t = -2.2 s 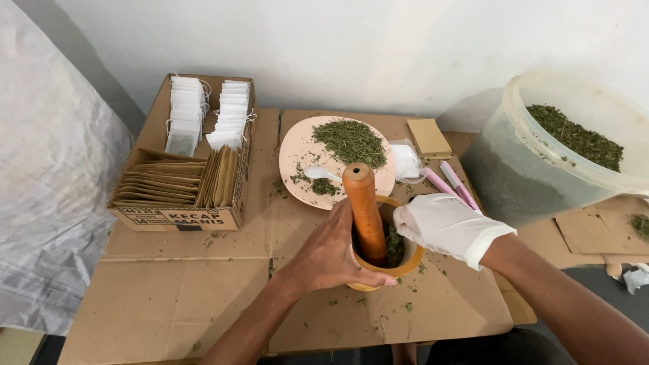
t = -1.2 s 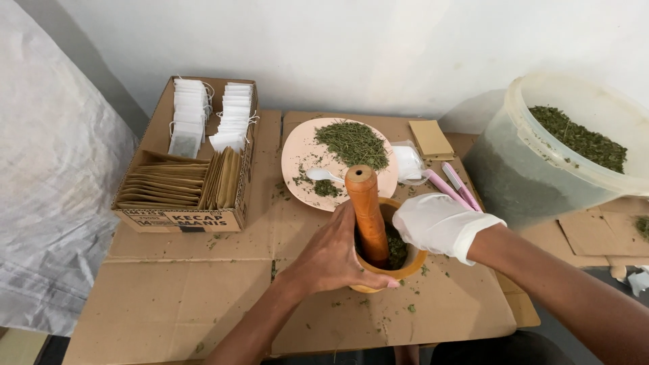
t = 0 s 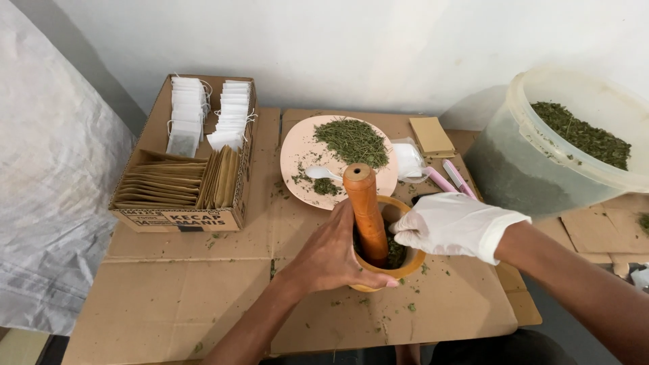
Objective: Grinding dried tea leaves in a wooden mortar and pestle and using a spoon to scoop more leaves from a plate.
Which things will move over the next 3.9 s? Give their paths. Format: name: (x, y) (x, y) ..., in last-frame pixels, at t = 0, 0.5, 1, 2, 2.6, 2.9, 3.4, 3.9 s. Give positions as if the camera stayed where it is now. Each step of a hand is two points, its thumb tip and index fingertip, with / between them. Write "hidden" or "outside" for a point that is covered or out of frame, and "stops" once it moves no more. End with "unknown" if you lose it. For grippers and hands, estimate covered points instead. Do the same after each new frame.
wooden pestle: (366, 214) (366, 214) (366, 214) (366, 214) (366, 214) (366, 214) (390, 219) (398, 216)
left hand: (400, 292)/(371, 203) (399, 292)/(369, 201) (399, 294)/(370, 201) (396, 294)/(367, 198) (399, 291)/(367, 198) (400, 294)/(367, 201) (398, 293)/(361, 193) (394, 296)/(365, 187)
right hand: (421, 257)/(415, 235) (431, 279)/(412, 237) (437, 263)/(421, 244) (435, 238)/(438, 236) (433, 196)/(440, 197) (393, 153)/(389, 137) (380, 180)/(362, 181) (420, 161)/(394, 190)

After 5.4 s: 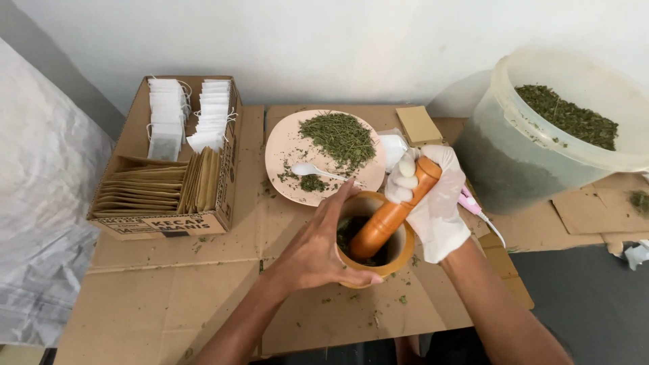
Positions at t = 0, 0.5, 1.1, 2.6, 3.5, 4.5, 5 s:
wooden pestle: (393, 211) (384, 207) (374, 206) (373, 208) (387, 218) (407, 203) (394, 208)
right hand: (428, 147)/(408, 169) (425, 150)/(396, 165) (403, 135)/(377, 167) (393, 168)/(375, 198) (414, 156)/(385, 192) (439, 150)/(405, 185) (432, 136)/(401, 171)

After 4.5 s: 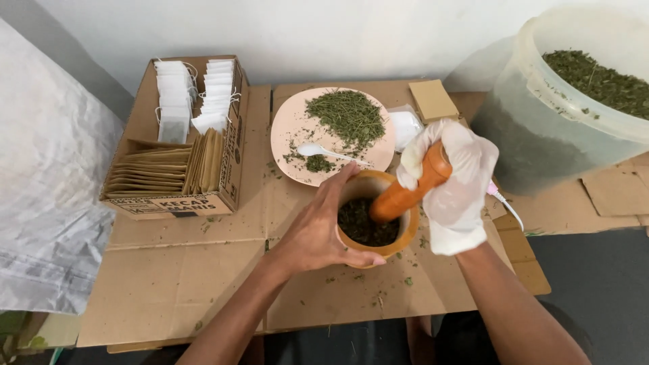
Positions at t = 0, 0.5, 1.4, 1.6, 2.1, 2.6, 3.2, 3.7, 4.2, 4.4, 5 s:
wooden pestle: (411, 184) (396, 190) (378, 175) (377, 185) (374, 177) (385, 183) (412, 194) (395, 190) (389, 186) (383, 200) (387, 202)
right hand: (443, 125)/(407, 164) (438, 110)/(404, 149) (371, 116)/(358, 163) (398, 123)/(379, 157) (376, 122)/(362, 160) (380, 118)/(363, 160) (409, 142)/(391, 199) (448, 136)/(413, 157) (452, 118)/(408, 160) (411, 126)/(380, 161) (424, 138)/(394, 174)

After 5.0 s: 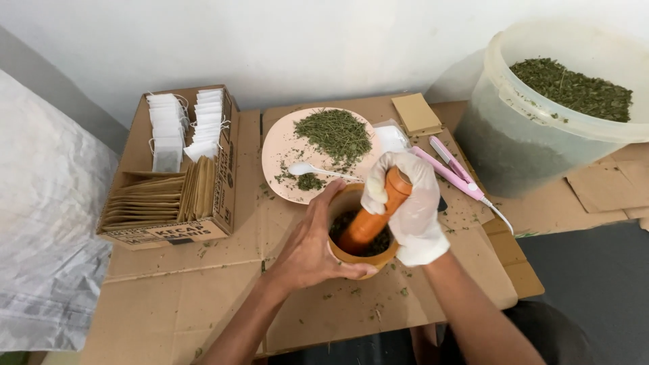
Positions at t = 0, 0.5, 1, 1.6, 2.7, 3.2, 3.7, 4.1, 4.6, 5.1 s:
wooden pestle: (374, 213) (373, 193) (383, 192) (368, 192) (364, 198) (384, 211) (399, 212) (384, 204) (383, 203) (398, 208)
right hand: (404, 151)/(378, 186) (402, 127)/(367, 164) (381, 152)/(387, 164) (358, 151)/(366, 160) (357, 160)/(356, 162) (385, 165)/(388, 187) (404, 168)/(406, 184) (421, 144)/(422, 160) (368, 160)/(369, 171) (395, 167)/(394, 181)

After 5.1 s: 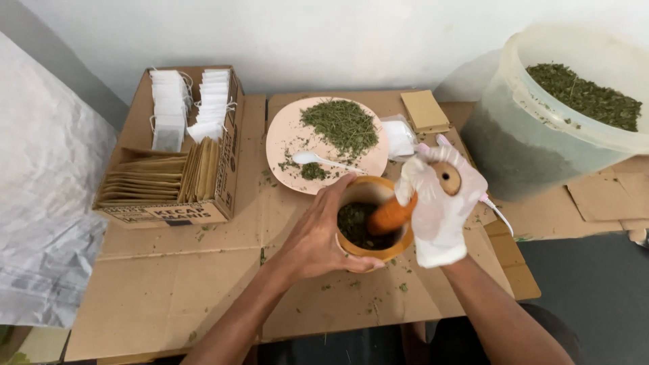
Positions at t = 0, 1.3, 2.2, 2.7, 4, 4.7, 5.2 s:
wooden pestle: (409, 204) (360, 192) (380, 183) (389, 217) (388, 207) (401, 217) (370, 188)
wooden mortar: (372, 222) (374, 225) (374, 225) (374, 225) (374, 223) (379, 226) (354, 218)
left hand: (380, 270)/(354, 174) (383, 275)/(353, 187) (381, 276)/(350, 175) (379, 277)/(350, 175) (379, 277)/(351, 176) (386, 280)/(359, 175) (369, 262)/(328, 159)
right hand: (408, 162)/(406, 176) (318, 170)/(316, 172) (354, 158)/(360, 158) (367, 195)/(374, 205) (371, 156)/(373, 164) (394, 176)/(394, 191) (383, 139)/(385, 156)

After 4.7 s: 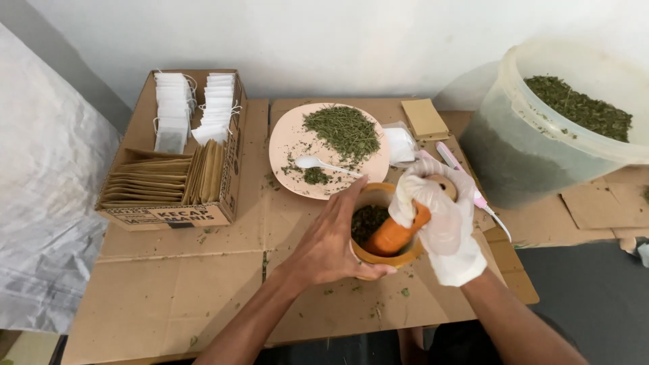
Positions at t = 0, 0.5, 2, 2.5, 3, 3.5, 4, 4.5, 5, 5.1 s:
wooden pestle: (408, 220) (377, 191) (380, 196) (374, 191) (378, 205) (379, 211) (386, 197) (388, 189) (387, 206) (388, 195)
wooden mortar: (384, 229) (359, 220) (369, 226) (369, 225) (368, 225) (366, 226) (364, 226) (365, 224) (371, 223) (370, 223)
left hand: (391, 283)/(365, 179) (374, 265)/(335, 162) (380, 275)/(345, 165) (377, 275)/(344, 171) (380, 269)/(341, 168) (378, 272)/(340, 168) (378, 274)/(343, 168) (376, 274)/(344, 168) (381, 271)/(347, 169) (382, 273)/(347, 167)
right hand: (402, 180)/(402, 195) (390, 144)/(392, 160) (408, 123)/(401, 148) (350, 139)/(358, 159) (345, 173)/(352, 178) (399, 157)/(396, 171) (410, 148)/(408, 155) (396, 141)/(392, 168) (365, 177)/(377, 172) (350, 162)/(361, 178)

